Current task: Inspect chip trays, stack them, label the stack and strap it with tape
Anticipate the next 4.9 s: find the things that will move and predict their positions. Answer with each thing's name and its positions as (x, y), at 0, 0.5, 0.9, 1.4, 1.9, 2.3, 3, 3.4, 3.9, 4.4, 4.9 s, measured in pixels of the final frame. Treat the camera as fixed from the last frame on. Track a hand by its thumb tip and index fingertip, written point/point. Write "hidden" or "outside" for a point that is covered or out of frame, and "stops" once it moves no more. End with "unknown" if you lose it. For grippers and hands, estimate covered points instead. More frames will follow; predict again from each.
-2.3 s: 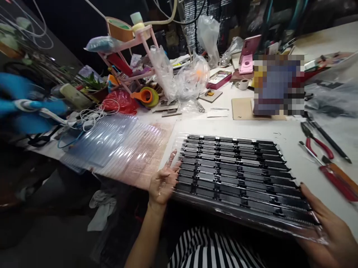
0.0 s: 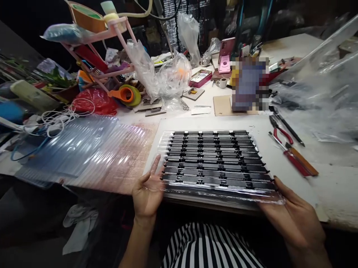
clear tray of black chips: (213, 163) (210, 160) (212, 163) (212, 160) (212, 160) (211, 157) (214, 157) (216, 155) (215, 155) stops
left hand: (153, 175)/(159, 156) (159, 182)/(157, 156) (160, 180)/(157, 157) (161, 177)/(159, 156) (161, 178)/(159, 156) (161, 180)/(158, 155) (160, 173)/(161, 154) (166, 172)/(164, 152) (167, 174)/(165, 154) (166, 174)/(168, 155) (163, 168)/(164, 151)
right hand: (270, 178)/(262, 164) (266, 175)/(259, 162) (269, 175)/(263, 163) (274, 175)/(263, 164) (273, 176)/(262, 163) (277, 177)/(262, 168) (285, 178)/(265, 174) (287, 174)/(265, 176) (281, 175)/(265, 175) (276, 176)/(266, 175) (279, 174)/(263, 178)

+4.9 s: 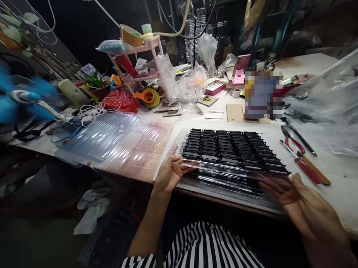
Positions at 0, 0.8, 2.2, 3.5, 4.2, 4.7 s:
clear tray of black chips: (227, 151) (228, 147) (216, 170) (215, 161) (216, 162) (218, 163)
left hand: (182, 156)/(181, 144) (179, 153)/(181, 143) (188, 180)/(173, 162) (175, 154)/(171, 144) (169, 154)/(170, 146) (171, 141)/(172, 136)
right hand: (288, 173)/(273, 176) (302, 163)/(278, 170) (265, 158)/(254, 154) (249, 177)/(256, 154) (254, 147)/(254, 134) (273, 151)/(276, 139)

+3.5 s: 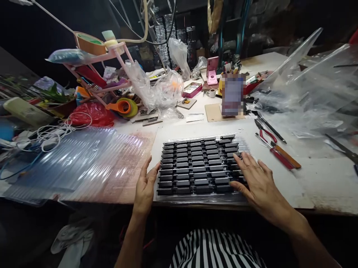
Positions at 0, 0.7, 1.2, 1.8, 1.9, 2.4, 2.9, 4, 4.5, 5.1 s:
clear tray of black chips: (199, 168) (200, 168) (204, 167) (204, 167) (204, 166) (206, 163) (206, 164) (207, 166) (205, 169) (207, 167)
left hand: (155, 168)/(151, 157) (150, 169)/(151, 160) (151, 154)/(152, 147) (151, 157)/(149, 145) (150, 157)/(148, 145) (148, 157)/(147, 145) (149, 157)/(147, 145) (203, 204)/(210, 185) unknown
right hand: (232, 178)/(235, 152) (232, 148)/(231, 133) (250, 148)/(251, 135) (251, 162)/(248, 144) (253, 161)/(252, 144) (258, 160)/(260, 144) (260, 160)/(259, 146) (264, 168)/(261, 156) (266, 171)/(265, 160) (269, 172)/(266, 161)

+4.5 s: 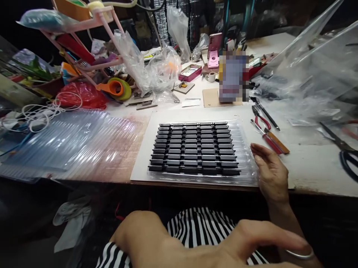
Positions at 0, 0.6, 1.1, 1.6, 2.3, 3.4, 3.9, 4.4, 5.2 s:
clear ribbed plastic tray: (96, 146) (96, 146) (96, 146) (96, 146) (96, 146) (96, 146) (153, 96) (207, 148) (202, 144)
right hand: (256, 155)/(257, 145) (259, 155)/(258, 145) (260, 160)/(256, 150) (256, 162)/(255, 149) (247, 155)/(245, 139) unknown

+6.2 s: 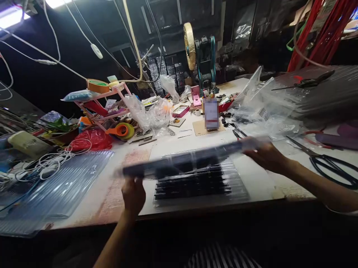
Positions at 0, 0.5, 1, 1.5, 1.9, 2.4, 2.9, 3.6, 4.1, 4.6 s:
clear tray of black chips: (190, 162) (192, 176) (191, 173) (190, 173) (193, 175) (193, 175) (190, 173) (194, 174) (193, 174) (191, 174)
clear ribbed plastic tray: hidden (197, 174) (196, 171) (195, 172) (197, 172) (196, 173) (196, 171) (198, 168) (194, 143) (190, 125)
left hand: (138, 176)/(144, 173) (158, 170)/(157, 176) (160, 173)/(156, 165) (158, 172)/(158, 167) (152, 183)/(155, 175) (154, 184)/(155, 174) (154, 184)/(154, 175) (154, 183)/(156, 175) (148, 179)/(154, 176) (138, 148)/(154, 146)

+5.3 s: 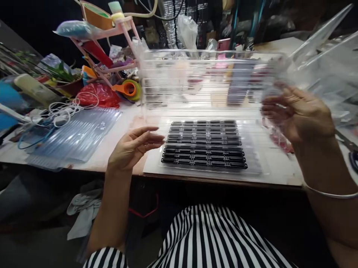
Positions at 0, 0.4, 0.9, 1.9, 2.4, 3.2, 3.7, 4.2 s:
clear tray of black chips: (205, 144) (205, 144) (206, 146) (210, 151) (222, 159) (208, 148) (206, 147) (206, 150)
clear ribbed plastic tray: (210, 89) (215, 144) (213, 145) (216, 151) (228, 158) hidden hidden hidden
left hand: (152, 133)/(158, 128) (156, 152)/(159, 148) (169, 139)/(166, 130) (160, 161)/(169, 148) (164, 164)/(172, 153) (184, 130)/(180, 121) (199, 147)/(194, 124) (166, 145)/(166, 135)
right hand: (281, 93)/(275, 84) (253, 131)/(255, 123) (246, 130)/(251, 119) (271, 155)/(257, 142) (289, 149)/(272, 140) (224, 139)/(223, 126) (215, 144)/(210, 131) (233, 146)/(230, 134)

